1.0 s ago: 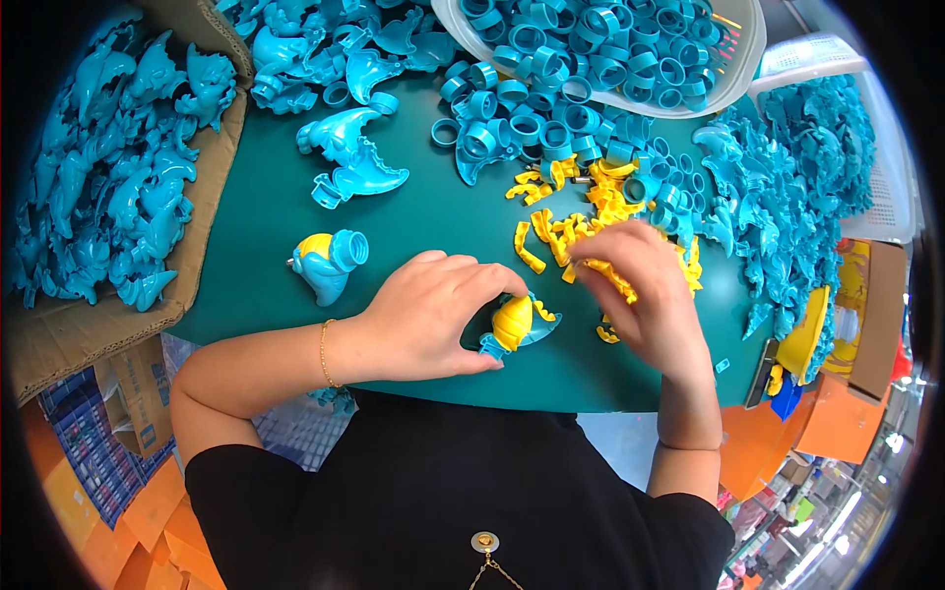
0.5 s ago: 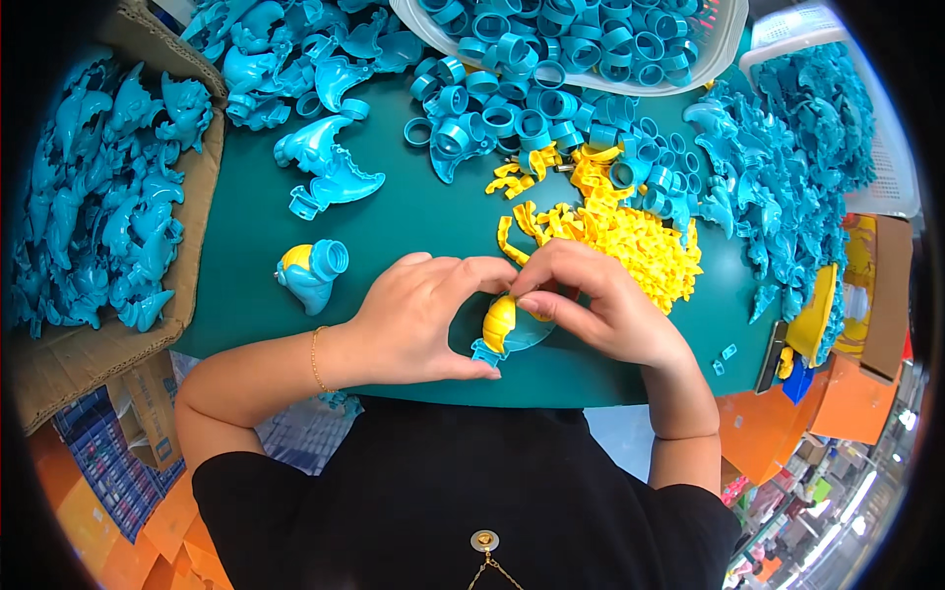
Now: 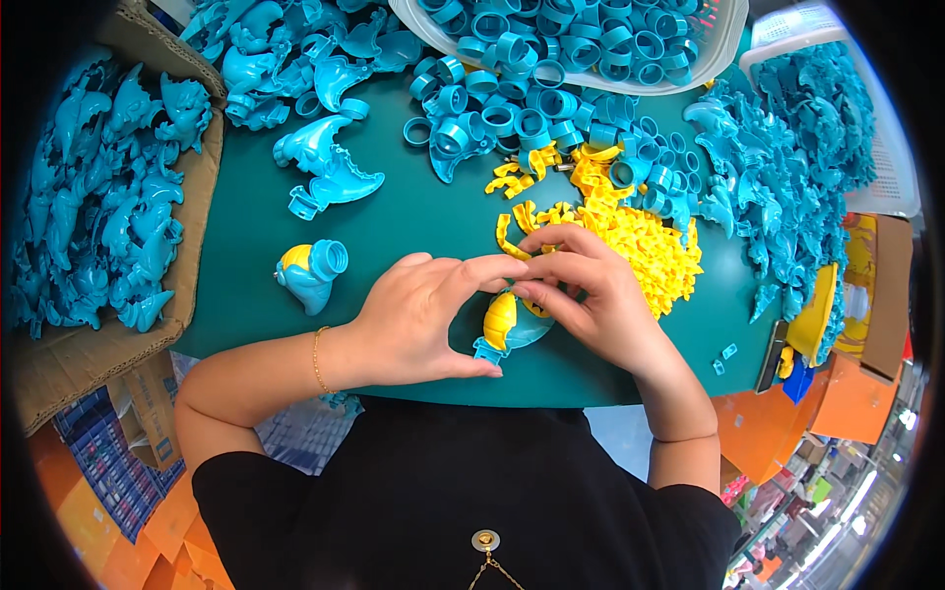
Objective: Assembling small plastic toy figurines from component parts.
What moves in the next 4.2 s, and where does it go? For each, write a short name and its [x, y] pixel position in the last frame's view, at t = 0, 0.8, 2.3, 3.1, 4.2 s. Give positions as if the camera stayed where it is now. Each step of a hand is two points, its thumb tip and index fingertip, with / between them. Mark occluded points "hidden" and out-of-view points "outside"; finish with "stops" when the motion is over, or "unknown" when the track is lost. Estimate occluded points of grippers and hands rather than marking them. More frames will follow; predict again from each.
left hand: [490, 374]/[520, 268] [500, 353]/[529, 262] [514, 371]/[519, 276] [517, 364]/[507, 275] [513, 358]/[503, 272]
right hand: [523, 293]/[520, 269] [517, 345]/[518, 322] [529, 329]/[544, 311] [515, 342]/[527, 308] [520, 338]/[531, 312]

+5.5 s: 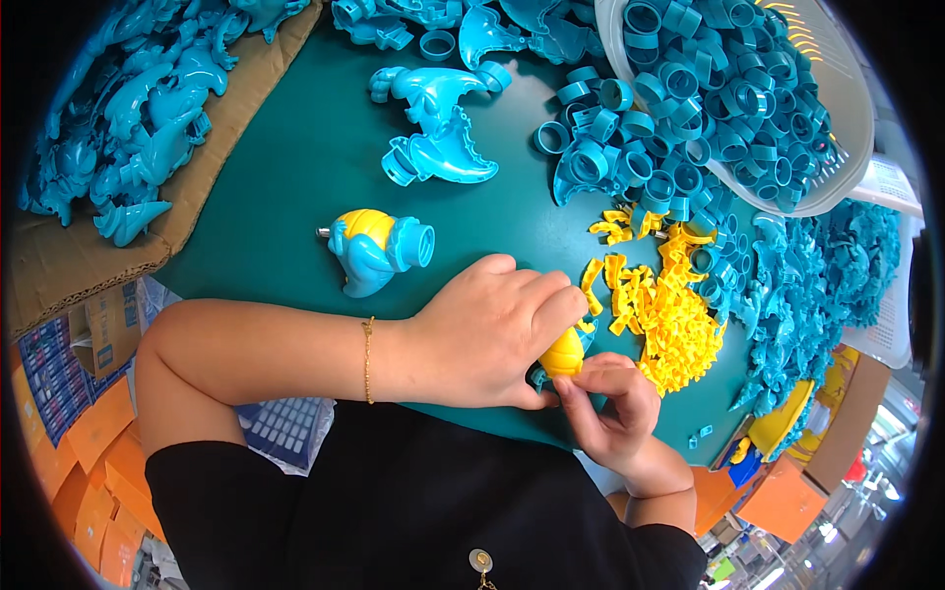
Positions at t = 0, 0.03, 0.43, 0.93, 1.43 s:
right hand: [554, 383]/[578, 384] [554, 382]/[578, 383] [554, 378]/[578, 350] stops

